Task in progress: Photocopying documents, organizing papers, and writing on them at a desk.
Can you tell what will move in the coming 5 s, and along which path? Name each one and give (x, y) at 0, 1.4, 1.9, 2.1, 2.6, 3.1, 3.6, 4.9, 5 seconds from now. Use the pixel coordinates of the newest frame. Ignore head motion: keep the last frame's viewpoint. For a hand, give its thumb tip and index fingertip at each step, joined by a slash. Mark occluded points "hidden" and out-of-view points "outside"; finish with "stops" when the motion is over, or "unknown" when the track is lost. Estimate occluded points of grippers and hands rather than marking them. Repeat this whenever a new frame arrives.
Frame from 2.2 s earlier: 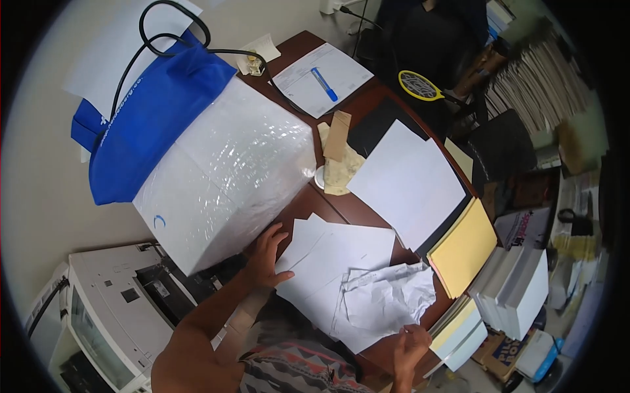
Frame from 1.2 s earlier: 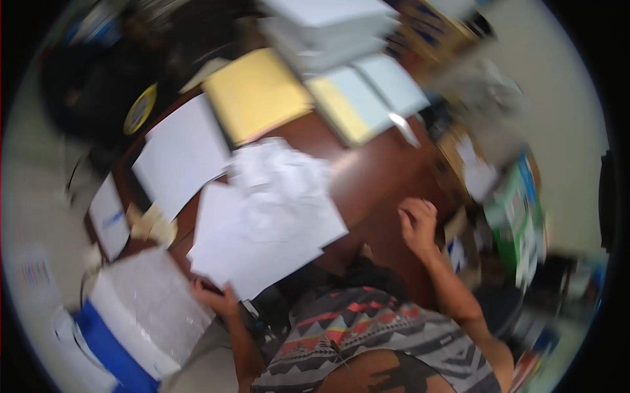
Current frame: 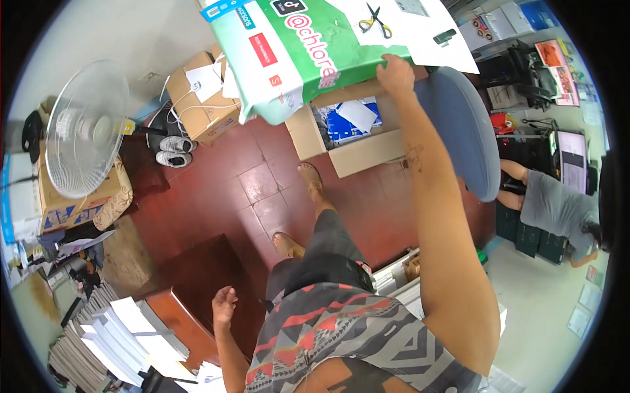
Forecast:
white printed prescription sheet: (369, 22) (341, 17) (333, 24) (327, 38) (260, 98) (267, 147) (199, 287) outside outside
yellow-handled scissors: (374, 22) (374, 22) (374, 22) (374, 22) (356, 22) (357, 24) (357, 24) hidden hidden
left hand: (233, 290)/(232, 288) (265, 226)/(255, 221) (273, 216)/(263, 210) (311, 156)/(284, 143) (246, 135)/(239, 128) (226, 158)/(229, 151) (189, 327)/(185, 314) outside outside
right hand: (380, 64)/(383, 59) (373, 30)/(373, 28) (340, 46)/(341, 44) (295, 65)/(296, 60) (328, 44)/(337, 26) (299, 57)/(297, 41) (193, 249)/(172, 243) outside outside

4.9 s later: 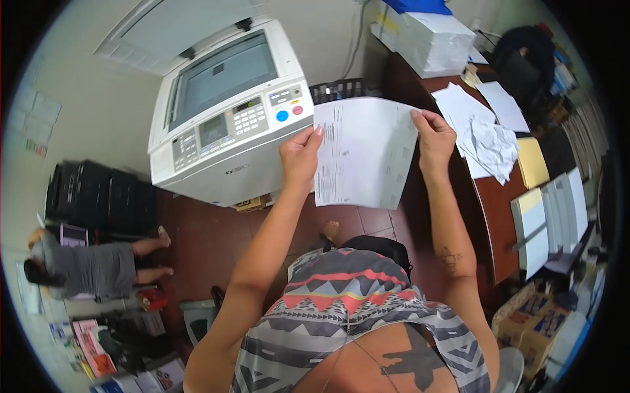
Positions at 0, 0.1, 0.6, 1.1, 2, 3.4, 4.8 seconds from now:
white printed prescription sheet: (364, 152) (351, 135) (297, 162) (197, 175) (129, 163) (107, 140) (102, 151)
left hand: (320, 132)/(324, 127) (317, 132)/(318, 124) (264, 154)/(265, 146) (182, 171)/(179, 162) (115, 153)/(117, 148) (99, 130)/(104, 130) (94, 141)/(98, 143)
right hand: (410, 114)/(412, 113) (386, 108)/(389, 105) (273, 164)/(269, 140) (188, 194)/(174, 160) (123, 144)/(128, 136) (107, 129)/(109, 123) (105, 127)/(111, 127)

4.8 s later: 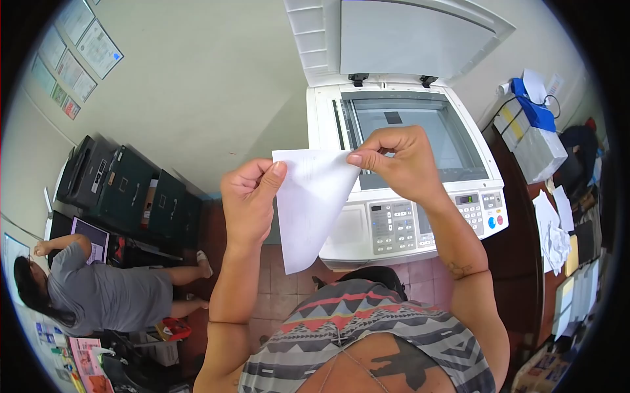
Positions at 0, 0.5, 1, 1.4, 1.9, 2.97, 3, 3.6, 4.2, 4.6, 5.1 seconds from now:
white printed prescription sheet: (311, 199) (301, 210) (276, 224) (250, 223) (254, 213) (373, 87) (374, 91) (385, 132) (388, 139) (388, 135) (382, 133)
left hand: (282, 164)/(288, 171) (266, 169)/(273, 177) (265, 176)/(270, 180) (234, 180)/(240, 185) (230, 164)/(237, 165) (360, 46)/(361, 46) (363, 45)/(364, 44) (342, 108)/(361, 110) (359, 144)/(368, 134) (345, 148)/(362, 127) (340, 145)/(356, 122)
right hand: (349, 156)/(356, 161) (341, 161)/(343, 160) (296, 182)/(297, 160) (298, 190)/(304, 185) (298, 160)/(310, 158) (394, 96)/(403, 73) (401, 93)/(405, 73) (411, 164)/(399, 153) (358, 174)/(371, 158) (357, 186)/(377, 168) (349, 186)/(372, 172)

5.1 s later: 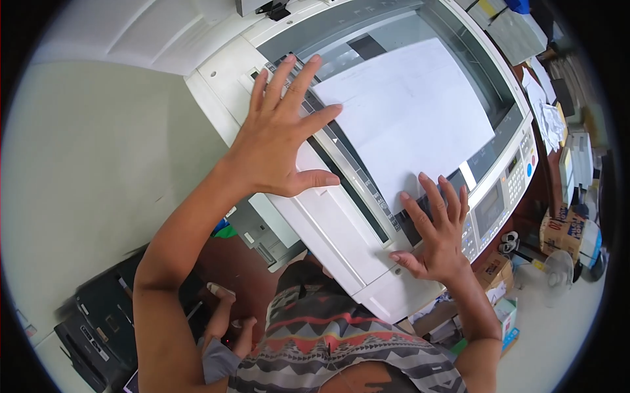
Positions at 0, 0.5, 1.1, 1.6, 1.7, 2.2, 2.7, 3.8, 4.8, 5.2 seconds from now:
white printed prescription sheet: (404, 118) (386, 98) (383, 102) (379, 98) (382, 101) (383, 101) (381, 99) (382, 99) (380, 105) (384, 112)
left hand: (334, 180)/(339, 111) (332, 178)/(324, 107) (333, 176)/(316, 110) (332, 167)/(313, 107) (334, 168)/(309, 107) (332, 165)/(310, 105) (332, 166)/(309, 104) (335, 172)/(316, 113) (331, 172)/(315, 102) (331, 171)/(315, 100)

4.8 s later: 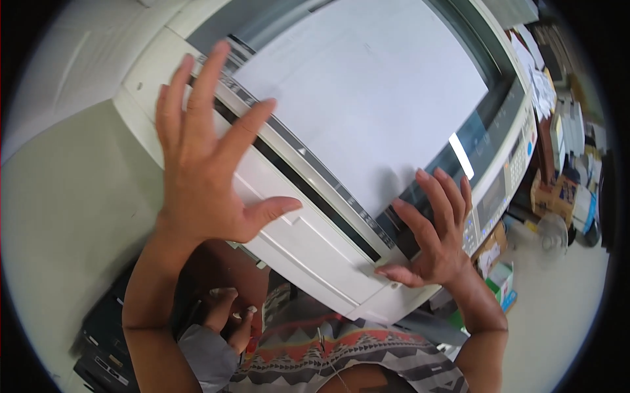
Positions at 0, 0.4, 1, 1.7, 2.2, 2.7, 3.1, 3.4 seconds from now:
white printed prescription sheet: (364, 93) (371, 102) (363, 82) (355, 75) (362, 84) stops

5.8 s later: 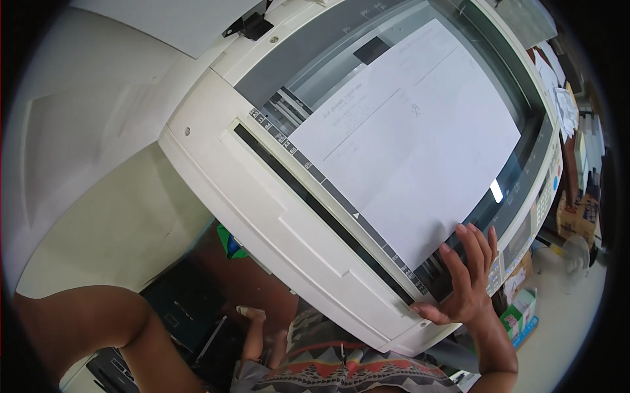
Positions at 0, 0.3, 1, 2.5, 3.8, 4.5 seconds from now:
white photocopier lid: hidden (86, 53) (448, 64) (419, 109) stops

